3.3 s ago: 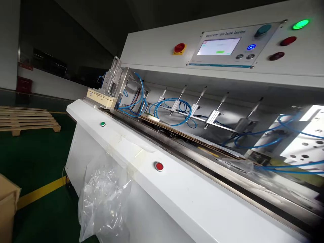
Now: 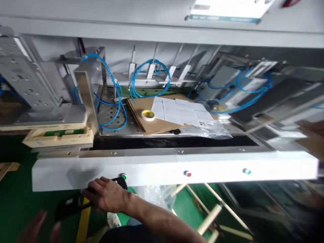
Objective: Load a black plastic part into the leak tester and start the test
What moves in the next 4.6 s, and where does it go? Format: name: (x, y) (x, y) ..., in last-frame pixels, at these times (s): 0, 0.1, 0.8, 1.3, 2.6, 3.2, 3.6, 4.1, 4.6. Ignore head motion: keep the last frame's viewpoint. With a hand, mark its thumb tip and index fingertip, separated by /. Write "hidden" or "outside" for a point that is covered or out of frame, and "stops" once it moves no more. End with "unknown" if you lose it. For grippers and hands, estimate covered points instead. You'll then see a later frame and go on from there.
black plastic switch panel: (94, 196) (105, 195) (155, 159) (157, 159) (148, 159) (154, 157) (158, 163) (160, 164) (158, 161)
clear plastic sleeve: hidden hidden (164, 173) (164, 172) (146, 160) (148, 158) (151, 163) (154, 164) (152, 161)
right hand: (89, 203)/(82, 187) (102, 208)/(95, 192) (165, 178)/(161, 171) (166, 179)/(161, 172) (165, 156)/(162, 157) (158, 153)/(157, 154) (170, 154)/(166, 150) (159, 167)/(152, 162) (156, 158)/(152, 153)

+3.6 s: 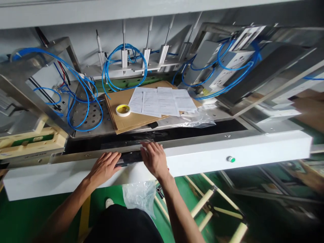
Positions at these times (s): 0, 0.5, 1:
right hand: (140, 149)/(137, 144) (129, 162)/(122, 158) (127, 153)/(124, 149)

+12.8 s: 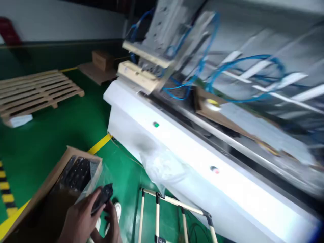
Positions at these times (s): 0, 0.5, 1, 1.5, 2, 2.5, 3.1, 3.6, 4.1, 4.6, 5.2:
black plastic switch panel: (101, 199) (287, 188) (278, 153) (209, 139) (218, 137) (236, 137) (244, 136) (164, 98) (149, 69) (147, 66) (147, 72)
clear plastic sleeve: (100, 189) hidden (246, 112) (236, 92) stops
left hand: (100, 204)/(102, 189) (256, 186)/(239, 170) (179, 120)/(177, 124) (170, 130)/(171, 133) (167, 135)/(169, 140) (172, 135)/(167, 142) (194, 145)/(185, 139) (146, 109)/(149, 101) (135, 83)/(133, 78) (138, 87)/(138, 84) (138, 71)/(136, 68)

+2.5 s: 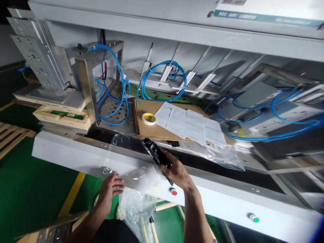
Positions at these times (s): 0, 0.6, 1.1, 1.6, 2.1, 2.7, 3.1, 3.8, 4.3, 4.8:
black plastic switch panel: (158, 159) (156, 171) (79, 150) (64, 109) (62, 104) (64, 111) (64, 111) (64, 111) (64, 111) hidden
left hand: (115, 170)/(118, 174) (125, 192)/(123, 178) (71, 164)/(74, 149) (49, 135)/(47, 128) (58, 134)/(60, 128) (54, 112)/(54, 107) (93, 172)/(97, 167) (106, 186)/(103, 174) (100, 182)/(94, 173) (104, 160)/(97, 158)
right hand: (162, 163)/(159, 151) (152, 177)/(145, 159) (82, 159)/(75, 143) (66, 114)/(70, 108) (67, 108)/(69, 104) (77, 126)/(79, 117) (121, 169)/(120, 162) (251, 226)/(255, 224) (233, 217)/(252, 214) (144, 176)/(151, 155)

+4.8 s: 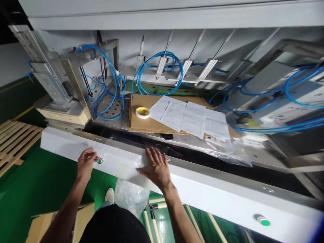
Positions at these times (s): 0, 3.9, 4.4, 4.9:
left hand: (97, 150)/(92, 149) outside outside outside
right hand: (138, 168)/(145, 148) outside outside outside

